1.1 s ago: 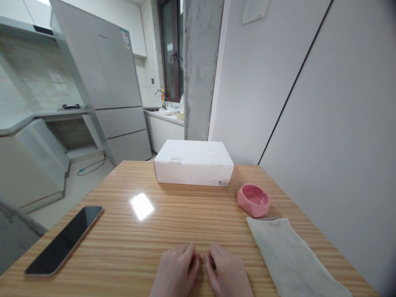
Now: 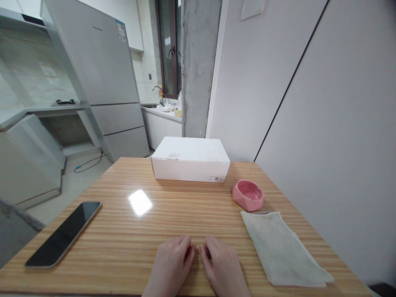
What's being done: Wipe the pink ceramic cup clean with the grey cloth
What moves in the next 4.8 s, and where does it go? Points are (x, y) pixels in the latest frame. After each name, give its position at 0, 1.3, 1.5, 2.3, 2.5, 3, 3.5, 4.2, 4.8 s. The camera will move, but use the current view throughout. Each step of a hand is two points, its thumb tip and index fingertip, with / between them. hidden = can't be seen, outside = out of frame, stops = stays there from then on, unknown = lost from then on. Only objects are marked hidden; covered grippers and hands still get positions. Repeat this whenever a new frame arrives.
pink ceramic cup: (248, 196) (250, 196) (250, 196) (147, 185) stops
grey cloth: (282, 248) (282, 248) (282, 248) (282, 248) (282, 248) (285, 250) (231, 252) (130, 239) (125, 241)
left hand: (188, 245)/(190, 253) (257, 211)/(245, 181) (255, 209)/(248, 186) (152, 189)/(139, 178) (151, 189)/(138, 179) (166, 196)/(165, 189) (211, 243)/(212, 231) (110, 237)/(114, 222) (190, 248)/(191, 258)
right hand: (205, 247)/(204, 256) (206, 246)/(203, 252) (207, 247)/(203, 250) (204, 245)/(205, 256) (202, 243)/(204, 256) (261, 269)/(264, 256) (214, 270)/(212, 255) (232, 262)/(228, 253) (206, 247)/(207, 258)

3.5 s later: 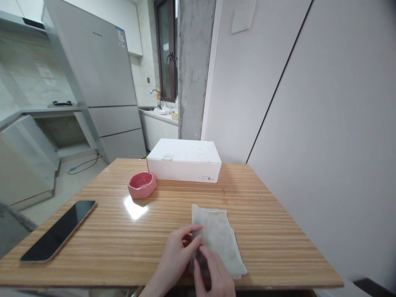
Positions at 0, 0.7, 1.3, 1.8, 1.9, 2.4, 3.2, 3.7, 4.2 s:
grey cloth: (215, 241) (124, 234) (118, 230) stops
left hand: (200, 236)/(202, 227) (105, 233)/(109, 219) (181, 243)/(183, 253) (181, 242)/(182, 252) (181, 242)/(182, 252) (181, 242)/(182, 252) (181, 242)/(182, 252) (182, 242)/(183, 252) (149, 187)/(134, 172)
right hand: (202, 260)/(200, 247) (219, 253)/(215, 245) (195, 240)/(197, 252) stops

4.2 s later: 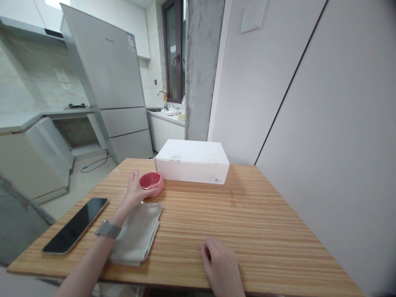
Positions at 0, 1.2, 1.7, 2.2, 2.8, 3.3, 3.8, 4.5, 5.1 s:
pink ceramic cup: (152, 184) (194, 190) (194, 190) (194, 190) (193, 190) (191, 203) (187, 205) (192, 199) (190, 204)
grey cloth: (135, 234) (135, 234) (173, 237) (216, 241) (232, 190) (196, 186) (192, 194) (198, 190) (199, 190)
left hand: (158, 187)/(143, 172) (168, 257)/(170, 199) unknown
right hand: (203, 243)/(204, 255) (204, 244)/(205, 256) (202, 246)/(197, 266) (222, 239)/(211, 238) (238, 188)/(235, 186) (205, 211)/(201, 196) (197, 222)/(188, 202) (198, 212)/(191, 200) (196, 219)/(189, 205)

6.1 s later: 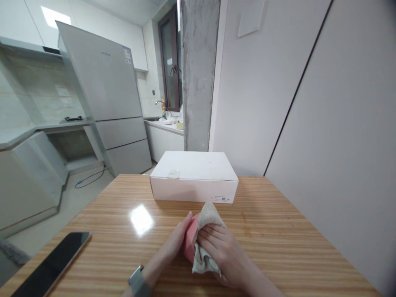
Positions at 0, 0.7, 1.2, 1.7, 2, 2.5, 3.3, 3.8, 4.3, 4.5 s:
pink ceramic cup: (195, 236) (199, 233) (199, 233) (199, 233) (195, 240) (205, 230) (197, 236) (192, 244) (194, 245) (205, 235)
grey cloth: (209, 238) (213, 233) (209, 242) (215, 234) (211, 240) (219, 229) (213, 237) (209, 246) (210, 243) (220, 230)
right hand: (207, 269)/(191, 240) (207, 263)/(197, 236) (201, 274)/(190, 245) (210, 259)/(198, 237) (208, 266)/(195, 244) (215, 247)/(205, 233) (208, 260)/(197, 241) (205, 269)/(193, 251) (208, 274)/(196, 252) (215, 254)/(203, 239)

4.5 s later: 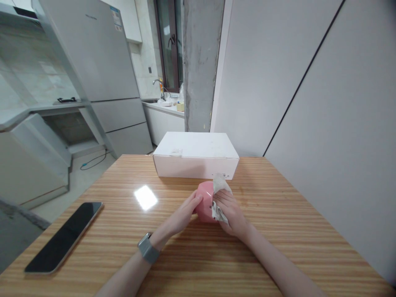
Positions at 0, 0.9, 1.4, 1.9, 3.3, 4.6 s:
pink ceramic cup: (207, 202) (207, 202) (199, 211) (209, 200) (201, 216) (211, 202)
grey cloth: (222, 198) (223, 199) (214, 212) (225, 198) (216, 216) (227, 203)
left hand: (203, 193)/(210, 190) (201, 195)/(210, 196) (201, 192)/(206, 189) (203, 194)/(211, 191) (203, 196)/(210, 197) (211, 208)/(219, 197)
right hand: (216, 216)/(206, 205) (217, 221)/(206, 205) (210, 227)/(199, 216) (218, 217)/(209, 202) (213, 231)/(202, 224) (222, 221)/(212, 207)

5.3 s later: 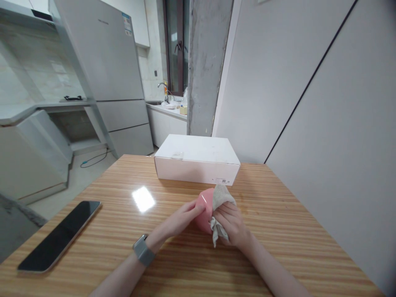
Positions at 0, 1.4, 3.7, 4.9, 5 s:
pink ceramic cup: (207, 210) (197, 217) (201, 200) (205, 203) (201, 198)
grey cloth: (222, 213) (215, 220) (216, 205) (218, 193) (218, 192)
left hand: (207, 202)/(216, 205) (195, 192)/(204, 199) (202, 203)/(188, 183) (200, 199)/(197, 184) (198, 197)/(194, 182)
right hand: (216, 228)/(206, 218) (210, 232)/(200, 225) (221, 197)/(206, 192) unknown

